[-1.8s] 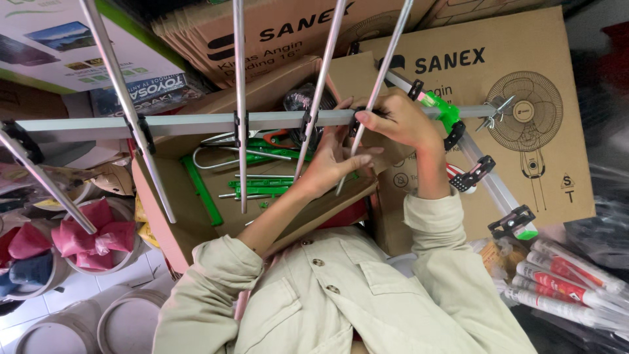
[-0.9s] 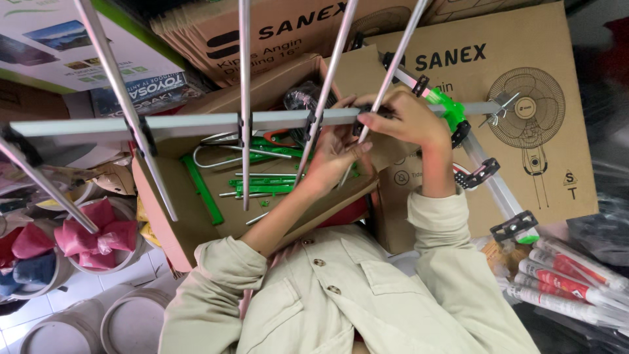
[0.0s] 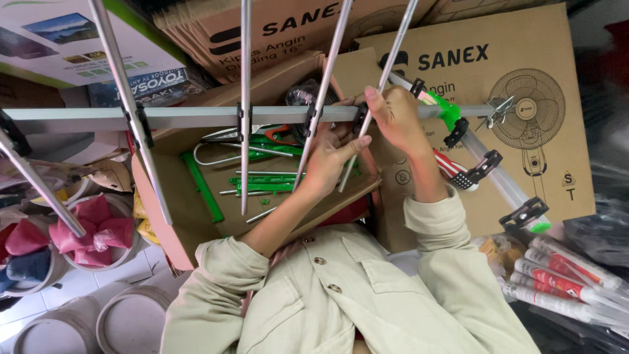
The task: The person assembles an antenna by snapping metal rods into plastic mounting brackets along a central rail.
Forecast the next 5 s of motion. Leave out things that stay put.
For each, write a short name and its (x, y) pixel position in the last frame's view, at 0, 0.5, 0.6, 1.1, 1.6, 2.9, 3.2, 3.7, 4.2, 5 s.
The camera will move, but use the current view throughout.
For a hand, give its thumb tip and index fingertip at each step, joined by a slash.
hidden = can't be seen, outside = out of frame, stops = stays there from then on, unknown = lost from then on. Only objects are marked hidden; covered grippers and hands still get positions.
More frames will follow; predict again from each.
left hand: (368, 140)/(351, 101) (368, 143)/(350, 104) (367, 144)/(349, 105) (366, 148)/(349, 108) (369, 144)/(351, 106) (368, 152)/(354, 107) (364, 151)/(354, 112) (363, 152)/(353, 116) (369, 144)/(352, 113) (350, 125)/(351, 112)
right hand: (370, 90)/(382, 114) (366, 87)/(382, 118) (367, 86)/(380, 118) (373, 94)/(352, 114) (364, 102)/(377, 120) (370, 94)/(378, 116) (369, 94)/(359, 107) (385, 90)/(359, 109) (384, 77)/(357, 111) (405, 115)/(393, 108)

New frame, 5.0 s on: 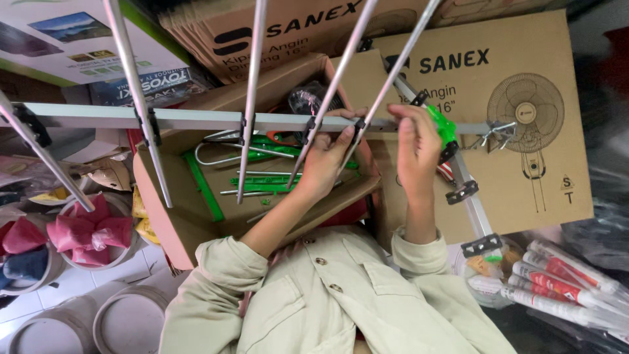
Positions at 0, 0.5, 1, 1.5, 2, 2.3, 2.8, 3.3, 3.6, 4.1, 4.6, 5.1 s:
left hand: (352, 127)/(353, 115) (350, 126)/(349, 115) (348, 128)/(354, 119) (347, 127)/(355, 120) (349, 200)/(328, 170) (398, 161)/(400, 142) (409, 128)/(412, 126) (411, 123)/(416, 119) (411, 128)/(418, 124) stops
right hand: (406, 119)/(394, 112) (387, 210)/(377, 203) (484, 190)/(476, 184) (500, 132)/(484, 132) (508, 118)/(492, 136) (528, 114)/(510, 133) (617, 166)/(592, 158) (558, 140)/(553, 140) (538, 130)/(539, 109) (538, 145)/(534, 118) (546, 148)/(539, 116) (552, 146)/(548, 118)

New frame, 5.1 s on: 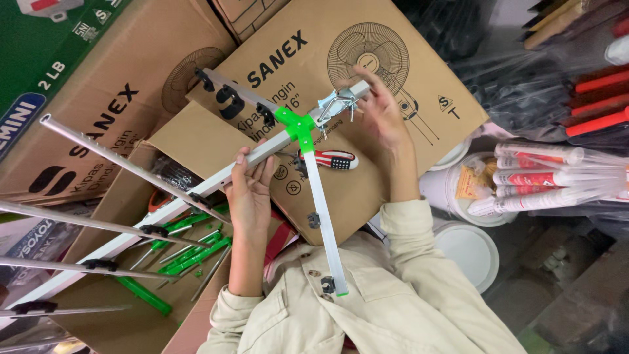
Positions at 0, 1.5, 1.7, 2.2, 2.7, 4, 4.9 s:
right hand: (369, 99)/(359, 71) (349, 121)/(358, 100) (354, 117)/(355, 101) (354, 115)/(353, 101) (341, 136)/(343, 133) (340, 124)/(320, 121) (345, 122)/(323, 131)

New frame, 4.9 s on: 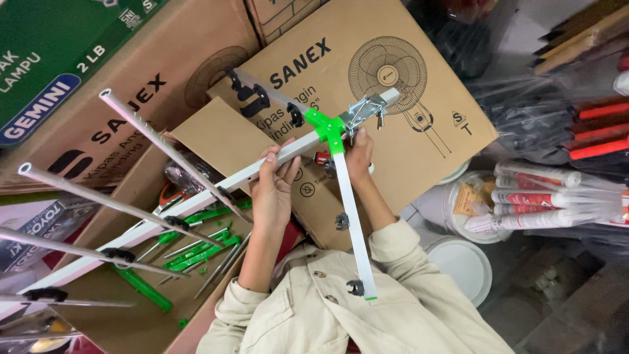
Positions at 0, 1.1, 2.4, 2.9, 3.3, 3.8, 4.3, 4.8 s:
right hand: (363, 126)/(339, 134) (340, 134)/(353, 121) (359, 129)/(344, 130) (367, 129)/(340, 127) (364, 130)/(345, 119) (361, 125)/(348, 126) (364, 92)/(359, 87) (367, 84)/(363, 79)

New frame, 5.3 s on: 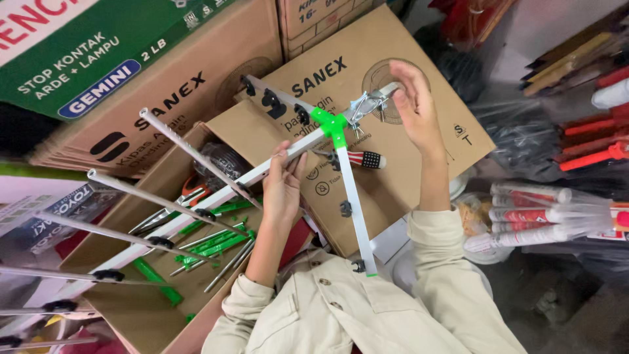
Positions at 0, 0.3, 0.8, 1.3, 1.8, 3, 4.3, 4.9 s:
left hand: (281, 153)/(289, 143) (285, 157)/(290, 146) (277, 211)/(298, 192) (168, 261)/(176, 268) (137, 264)/(143, 238) (133, 233)/(148, 222) (127, 233)/(145, 213) (125, 233)/(144, 211)
right hand: (397, 92)/(396, 67) (391, 84)/(382, 68) (411, 85)/(395, 102) (420, 94)/(403, 108) (388, 68)/(379, 83) (240, 230)/(238, 224) (219, 279)/(219, 275) (214, 279)/(212, 277)

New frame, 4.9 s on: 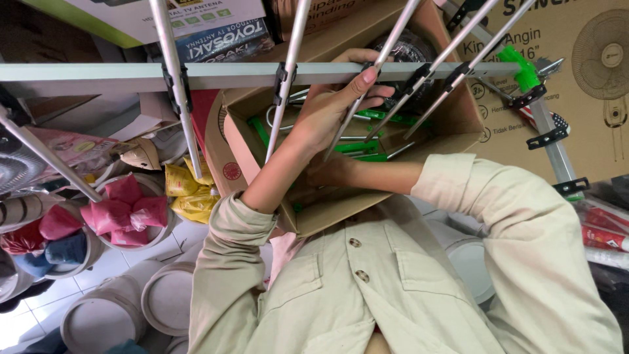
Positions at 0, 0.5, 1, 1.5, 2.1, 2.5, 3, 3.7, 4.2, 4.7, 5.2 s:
left hand: (369, 71)/(378, 59) (369, 72)/(380, 60) (363, 64)/(378, 58) (366, 74)/(377, 68) (391, 82)/(390, 62) (387, 104)/(397, 80) (217, 200)/(250, 187) outside (217, 52)/(214, 38) (328, 38)/outside (411, 29)/(451, 0)
right hand: (318, 174)/(314, 172) (320, 167)/(314, 162) (326, 193)/(321, 189) (364, 189)/(357, 187) (457, 91)/(469, 66) (489, 41)/(476, 54) (568, 10)/(554, 30) (548, 7)/(540, 27) outside outside/(624, 42) outside

